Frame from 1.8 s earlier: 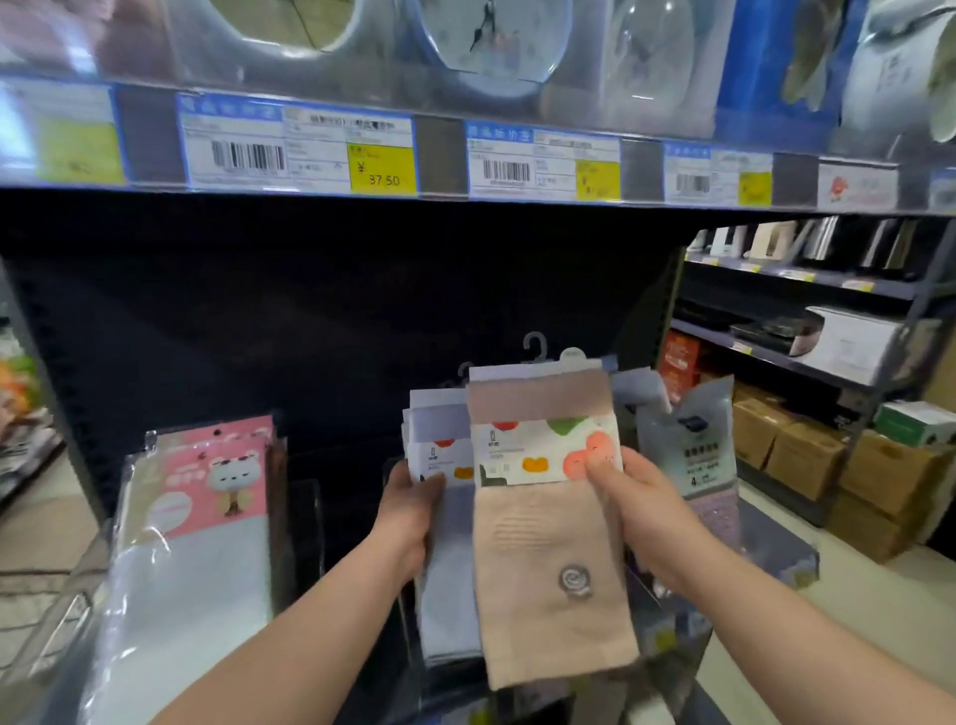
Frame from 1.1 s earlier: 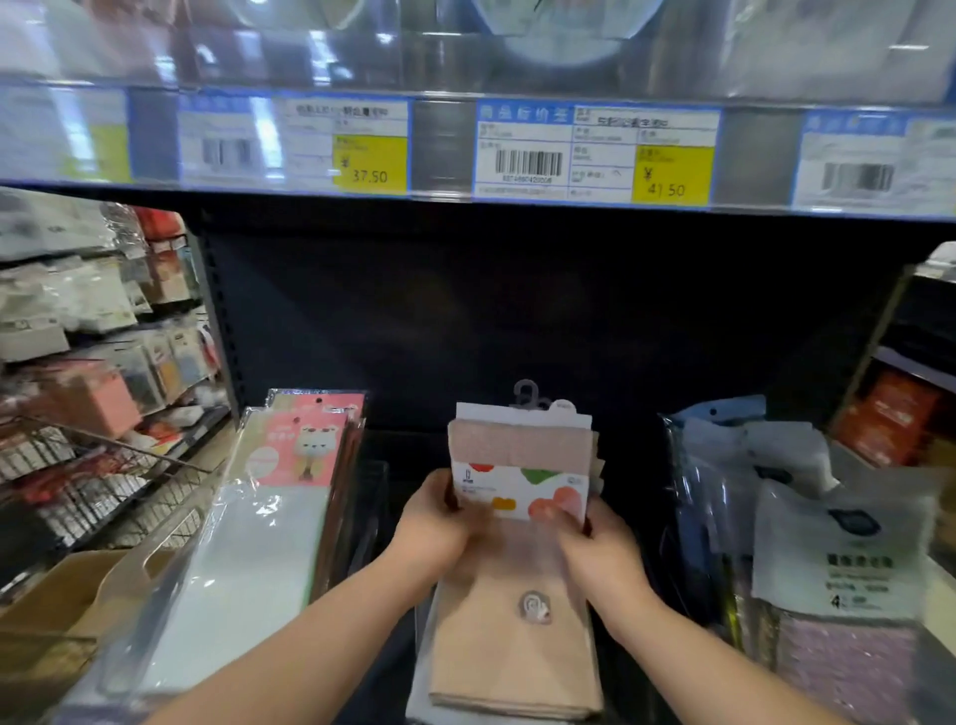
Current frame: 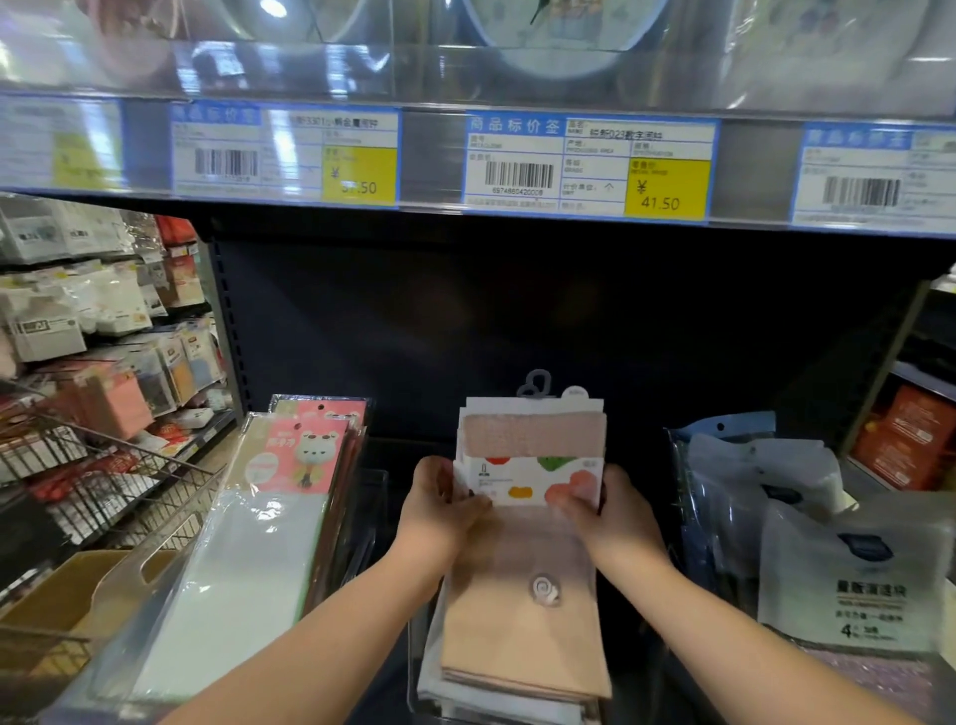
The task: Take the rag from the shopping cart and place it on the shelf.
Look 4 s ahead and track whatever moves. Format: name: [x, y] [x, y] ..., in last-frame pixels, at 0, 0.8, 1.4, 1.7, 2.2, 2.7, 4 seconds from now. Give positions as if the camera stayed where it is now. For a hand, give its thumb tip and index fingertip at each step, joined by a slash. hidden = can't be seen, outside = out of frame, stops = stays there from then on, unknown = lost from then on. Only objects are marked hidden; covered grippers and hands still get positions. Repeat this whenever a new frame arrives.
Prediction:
pink rag with fruit label: [527, 550] [520, 589] [516, 578] [515, 579] [517, 577] [529, 558] [522, 568]
stack of rags with hooks: [523, 404] [540, 436] [529, 438] [522, 435] [522, 428] [534, 402] [524, 421]
left hand: [481, 498]/[461, 477] [497, 542]/[472, 502] [520, 538]/[514, 510] [518, 538]/[516, 513] [522, 531]/[515, 499] [543, 516]/[510, 457] [525, 508]/[493, 443]
right hand: [551, 489]/[569, 477] [544, 541]/[551, 522] [522, 547]/[523, 536] [521, 545]/[531, 527] [523, 530]/[541, 501] [537, 522]/[551, 470] [571, 430]/[558, 422]

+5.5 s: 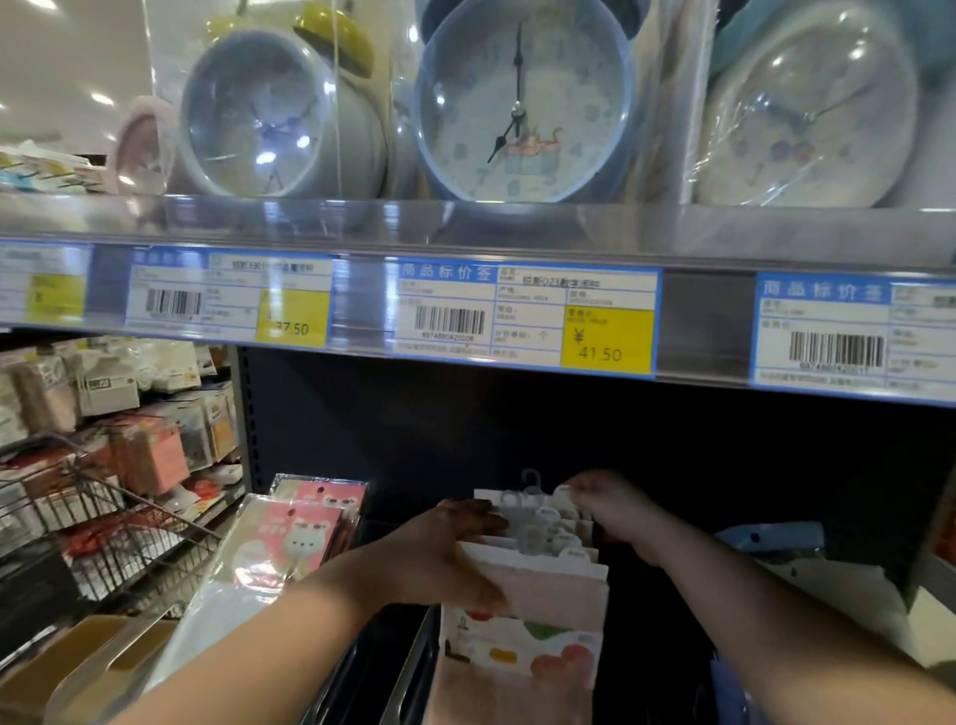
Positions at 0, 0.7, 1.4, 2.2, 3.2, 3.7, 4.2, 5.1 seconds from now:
pink rag with fruit label: [520, 673] [516, 690] [510, 719] outside [515, 703] stops
bunch of cleaning sponge packs: [829, 598] [829, 598] [829, 598] [829, 598] outside outside outside outside
left hand: [501, 605]/[510, 517] [522, 631]/[510, 536] [506, 666]/[502, 606] outside/[492, 669] [739, 603]/[737, 517] outside/[880, 611] outside/[868, 698] outside/[880, 634]
right hand: [561, 496]/[556, 506] [611, 520]/[556, 537] [590, 580]/[541, 599] [573, 646]/[534, 645] [749, 579]/[738, 548] outside/[909, 647] [864, 619]/[826, 576] [847, 545]/[821, 541]

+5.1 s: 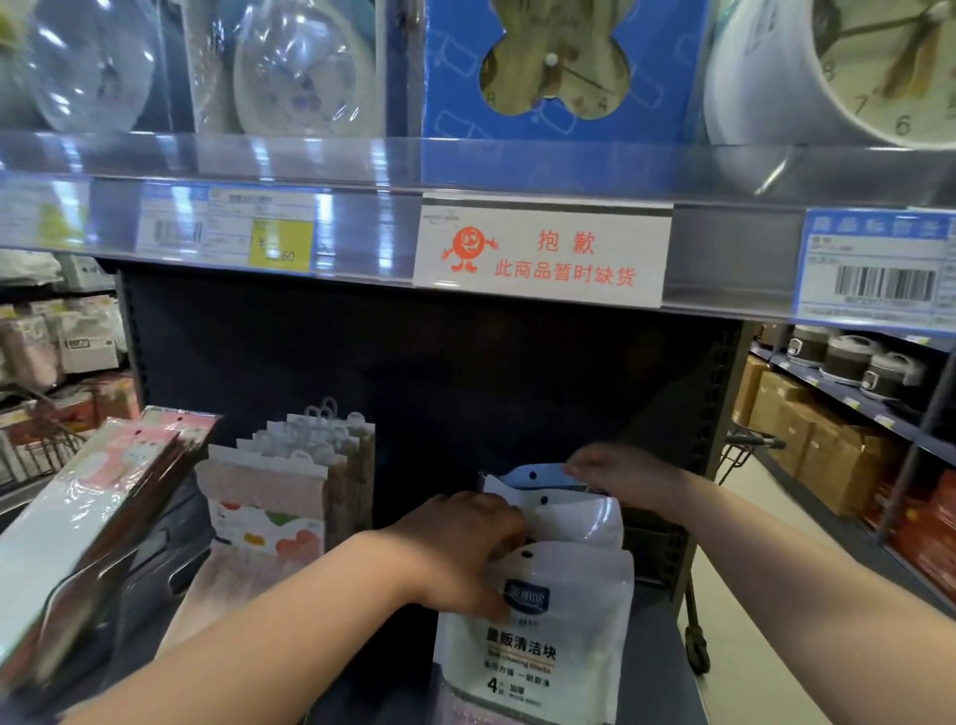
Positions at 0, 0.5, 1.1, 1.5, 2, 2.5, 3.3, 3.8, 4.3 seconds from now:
bunch of cleaning sponge packs: [538, 620] [539, 622] [538, 621] [536, 621] [536, 638] [541, 622] [538, 609] [543, 578] [543, 578]
left hand: [517, 605]/[537, 530] [522, 622]/[550, 485] [511, 628]/[542, 501] [498, 644]/[542, 502] [509, 644]/[546, 504] [518, 627]/[539, 498] [507, 600]/[537, 522] [515, 548]/[489, 455] [383, 577]/[374, 468]
right hand: [567, 470]/[559, 470] [576, 510]/[567, 514] [576, 502]/[593, 476] [568, 504]/[559, 498] [574, 499]/[559, 502] [591, 461]/[574, 484] [588, 452]/[589, 466] [533, 488]/[537, 427] [426, 530]/[446, 447]

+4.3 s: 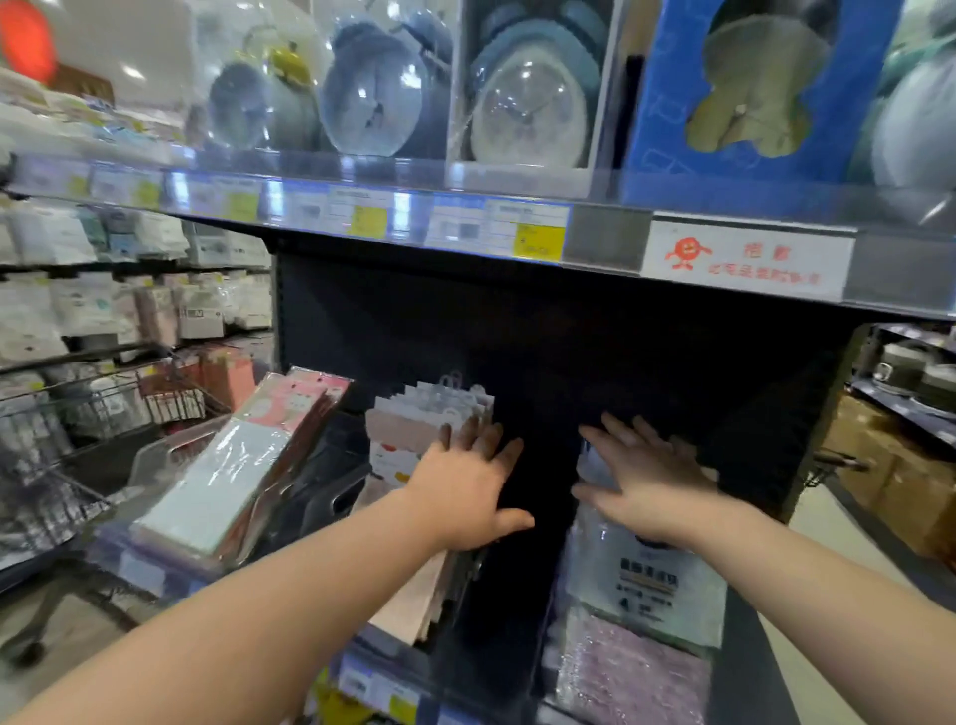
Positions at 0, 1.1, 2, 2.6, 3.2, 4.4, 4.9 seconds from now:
bunch of cloth packs with pink bear labels: [239, 466] [239, 466] [268, 465] [265, 446] [264, 435] [275, 469] [287, 480]
left hand: [531, 511]/[516, 427] [122, 496]/[142, 425] [273, 415]/[266, 413] [260, 408]/[252, 400] [226, 421]/[263, 395] [259, 426]/[270, 397] [262, 451]/[276, 433]
right hand: [566, 479]/[577, 417] [222, 469]/[258, 417] [255, 433]/[310, 413] [258, 414]/[302, 401] [232, 421]/[296, 404] [293, 429]/[337, 386] [289, 447]/[329, 423]

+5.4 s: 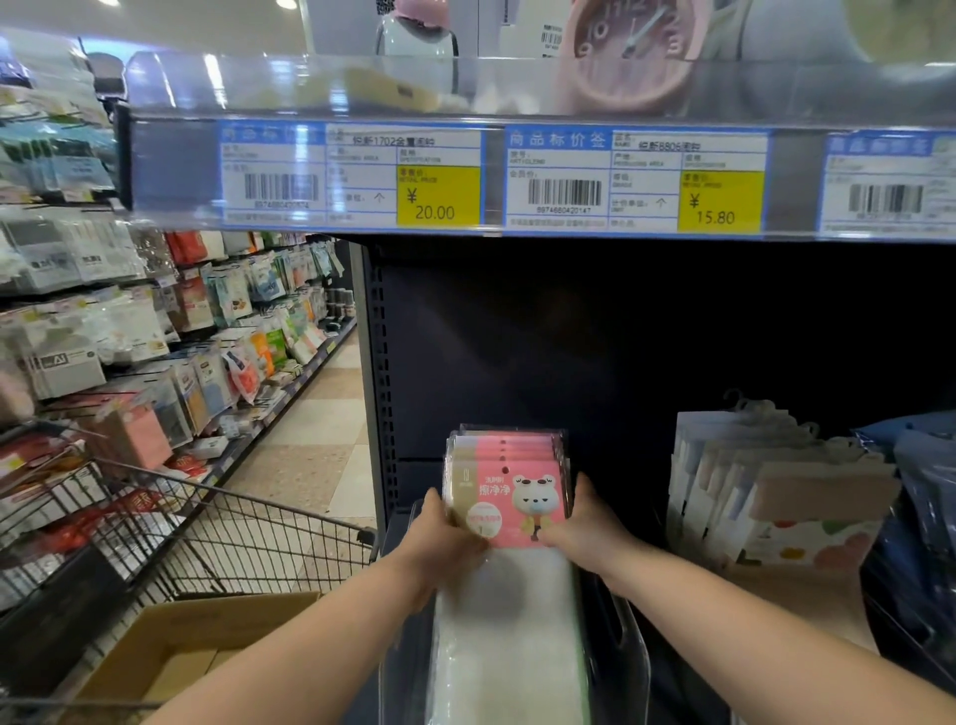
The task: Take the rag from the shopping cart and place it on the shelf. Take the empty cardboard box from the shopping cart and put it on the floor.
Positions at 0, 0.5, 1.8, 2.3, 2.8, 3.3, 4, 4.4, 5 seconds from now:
bunch of cloth packs with pink bear labels: [508, 583] [490, 571] stops
empty cardboard box: [179, 658] [179, 658] [179, 658] [179, 658] [179, 658] [202, 661] [203, 643] [193, 555] [4, 713]
left hand: [481, 545]/[464, 520] [423, 502]/[386, 432] outside [55, 620]/[59, 571] [121, 620]/[128, 582] [118, 659]/[117, 629] [110, 638]/[115, 638] [121, 539]/[126, 543] [89, 538]/[122, 528]
right hand: [527, 534]/[548, 489] [452, 482]/[445, 424] [97, 695]/[150, 614] [176, 611]/[210, 571] [243, 614]/[265, 586] [273, 672]/[303, 672] [291, 634]/[304, 634] [279, 562]/[301, 558] outside

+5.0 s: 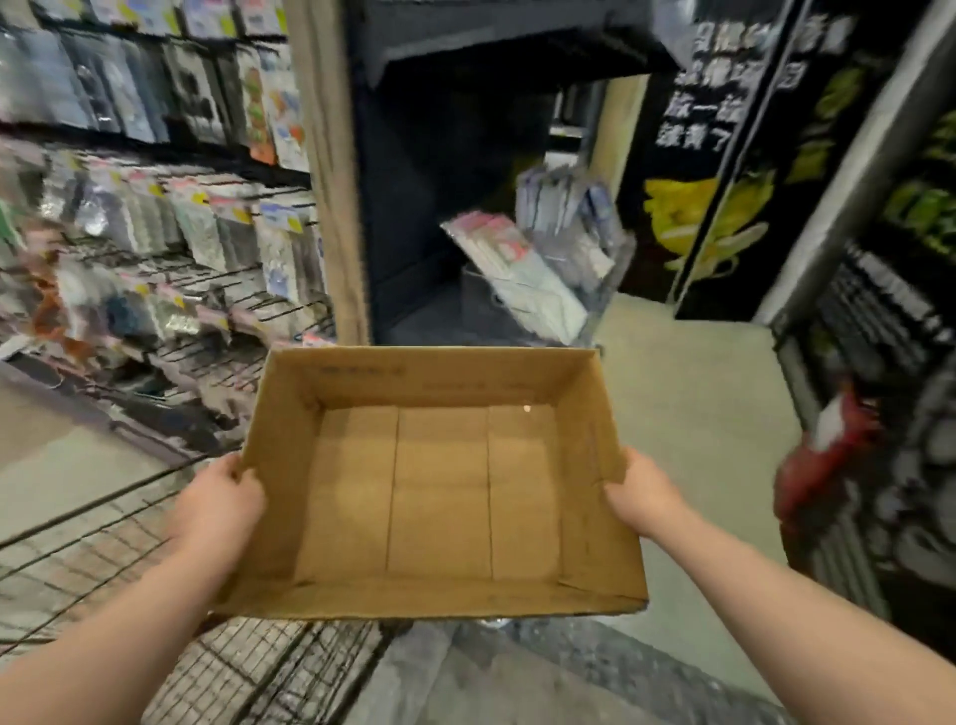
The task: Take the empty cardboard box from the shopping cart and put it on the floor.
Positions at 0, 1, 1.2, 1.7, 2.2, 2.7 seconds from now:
empty cardboard box: [441, 486] outside outside hidden hidden hidden
left hand: [248, 472]/[241, 461] [949, 649]/[945, 642] outside outside outside outside
right hand: [602, 481]/[604, 468] outside unknown

